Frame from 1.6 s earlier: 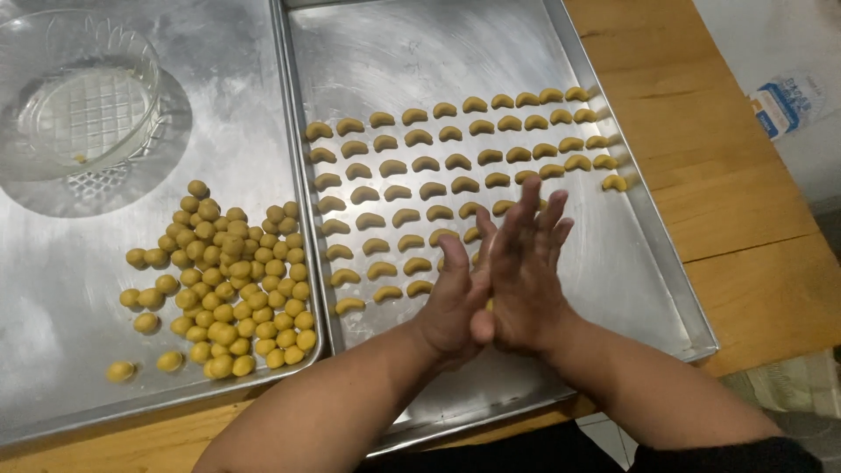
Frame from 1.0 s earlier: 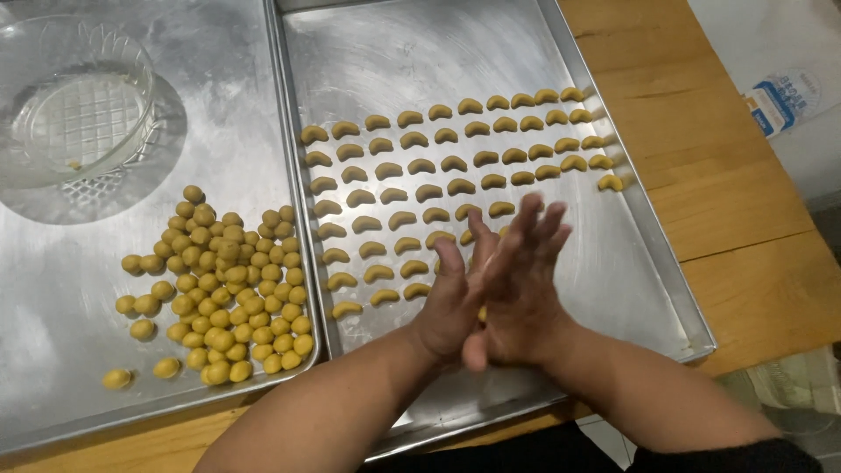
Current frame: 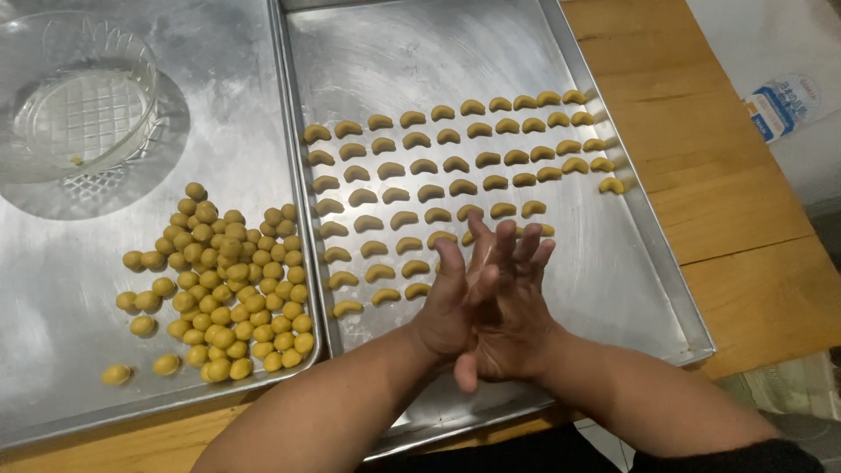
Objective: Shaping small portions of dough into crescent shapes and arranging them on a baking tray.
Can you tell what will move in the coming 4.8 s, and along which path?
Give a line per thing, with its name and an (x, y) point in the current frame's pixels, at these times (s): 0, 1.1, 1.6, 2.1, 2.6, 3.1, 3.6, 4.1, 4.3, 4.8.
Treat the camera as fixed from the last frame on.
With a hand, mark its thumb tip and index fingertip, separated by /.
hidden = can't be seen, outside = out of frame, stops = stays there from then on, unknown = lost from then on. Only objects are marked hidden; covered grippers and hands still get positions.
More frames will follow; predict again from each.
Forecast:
yellow dough piece: hidden (477, 296) (529, 246) (571, 207) (575, 191) stops
left hand: (446, 237)/(522, 197) (411, 222)/(479, 205) (482, 246)/(479, 203) (486, 240)/(462, 199) (466, 228)/(455, 198) (462, 227)/(455, 198) (475, 230)/(465, 200) stops
right hand: (460, 390)/(489, 262) (480, 306)/(478, 279) (487, 297)/(480, 288) (569, 211)/(578, 197) (581, 195)/(585, 183) (583, 202)/(587, 187) (611, 192)/(611, 180) (609, 198)/(601, 187) (611, 207)/(595, 183) (592, 202)/(584, 193)

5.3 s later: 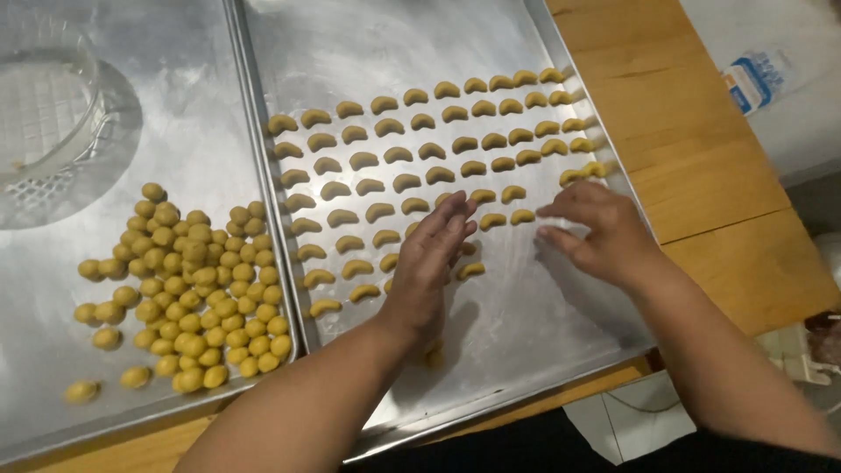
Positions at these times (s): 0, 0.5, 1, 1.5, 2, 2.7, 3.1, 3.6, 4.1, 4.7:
yellow dough piece: hidden (439, 358) (479, 310) hidden hidden (458, 319) (455, 325) (449, 329) (458, 287) (463, 295)
left hand: (456, 220)/(457, 193) (447, 208)/(459, 190) (465, 218)/(498, 212) (419, 215)/(506, 215) (406, 224)/(471, 207) (401, 236)/(485, 202) (414, 250)/(508, 196) (416, 240)/(510, 184) (384, 217)/(479, 191) (417, 223)/(462, 189)
right hand: (541, 234)/(540, 217) (432, 375)/(460, 346) (472, 328)/(473, 301) (441, 341)/(445, 209) (437, 404)/(444, 269) (448, 370)/(494, 228) (450, 369)/(496, 229) (442, 379)/(481, 243) (480, 285)/(487, 209) (468, 302)/(459, 274)

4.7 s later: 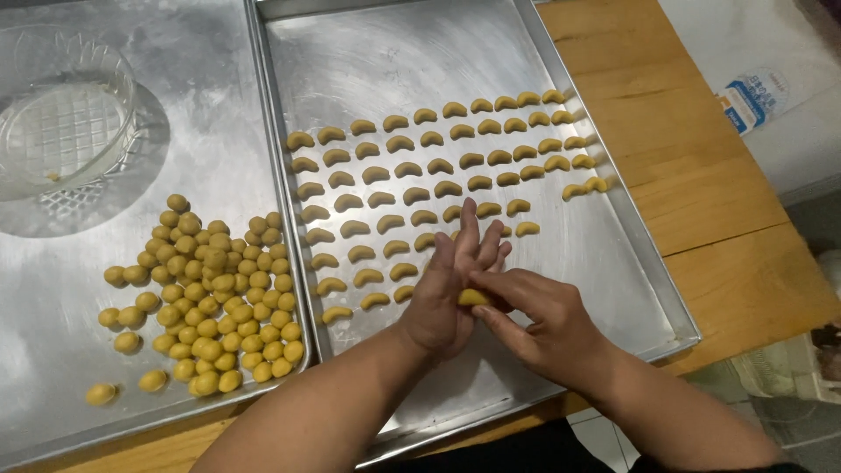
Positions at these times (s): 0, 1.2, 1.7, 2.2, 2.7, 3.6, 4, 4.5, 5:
yellow dough piece: (472, 298) (544, 200) stops
yellow dough piece: hidden hidden hidden (438, 353) (438, 353) (466, 346) (477, 343) hidden hidden
left hand: (429, 229)/(470, 200) (453, 226)/(477, 209) (462, 228)/(485, 215) (466, 231)/(479, 218) (471, 258)/(478, 219) (436, 283)/(430, 242) (445, 288)/(447, 254) (452, 241)/(506, 247) (491, 240)/(612, 230)
right hand: (476, 305)/(467, 278) (553, 204)/(551, 190) (553, 209)/(553, 187) (515, 310)/(515, 290) (499, 325)/(499, 306) (437, 359)/(448, 351) (463, 357)/(467, 342) (498, 352)/(486, 306) (539, 311)/(564, 209)

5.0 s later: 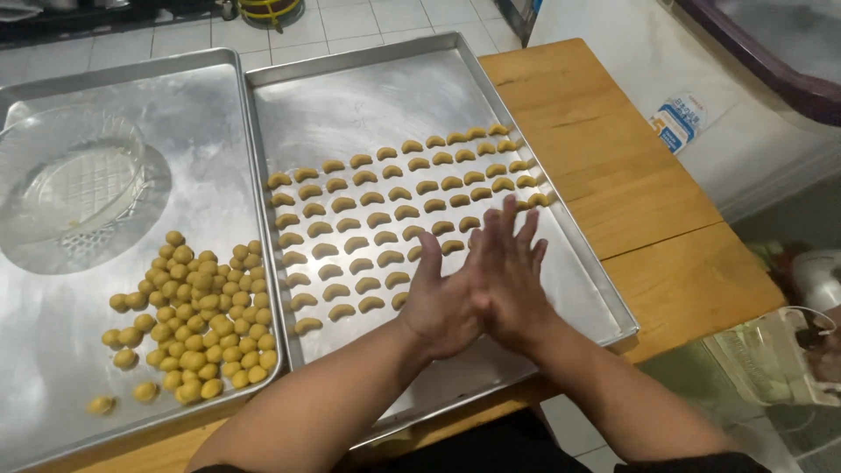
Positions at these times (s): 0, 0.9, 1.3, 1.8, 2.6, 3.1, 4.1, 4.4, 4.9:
yellow dough piece: hidden hidden hidden hidden hidden (462, 291) (485, 277) (556, 220) (547, 226)
left hand: (415, 242)/(528, 231) (431, 245)/(514, 217) (424, 243)/(512, 239) (420, 253)/(482, 231) (422, 249)/(478, 229) (406, 244)/(495, 234) (468, 274)/(463, 245) (459, 263)/(458, 240) (448, 260)/(446, 235)
right hand: (470, 304)/(487, 217) (467, 304)/(508, 200) (465, 314)/(505, 206) (454, 331)/(496, 224) (459, 309)/(507, 211) (500, 279)/(519, 194) (489, 301)/(488, 282) (562, 230)/(564, 218) (557, 236)/(555, 224)

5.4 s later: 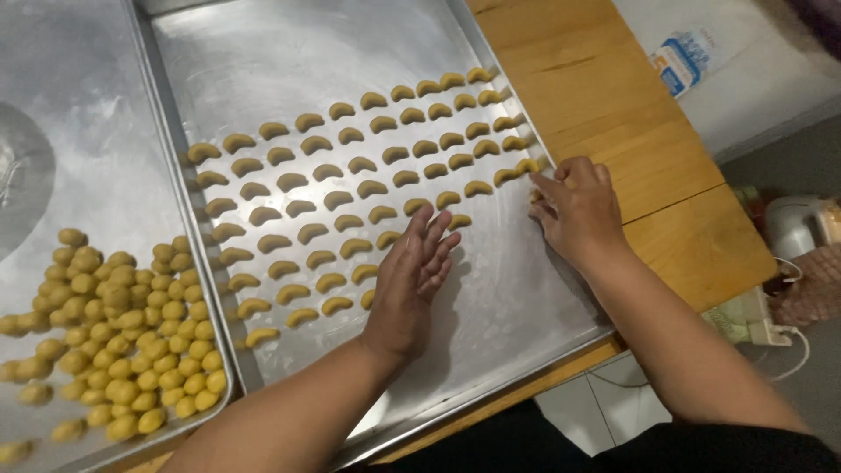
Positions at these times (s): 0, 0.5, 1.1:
left hand: (410, 238)/(422, 206) (384, 208)/(418, 184) (368, 214)/(465, 211)
right hand: (535, 212)/(533, 187) (403, 378)/(401, 361) (443, 288)/(427, 207)

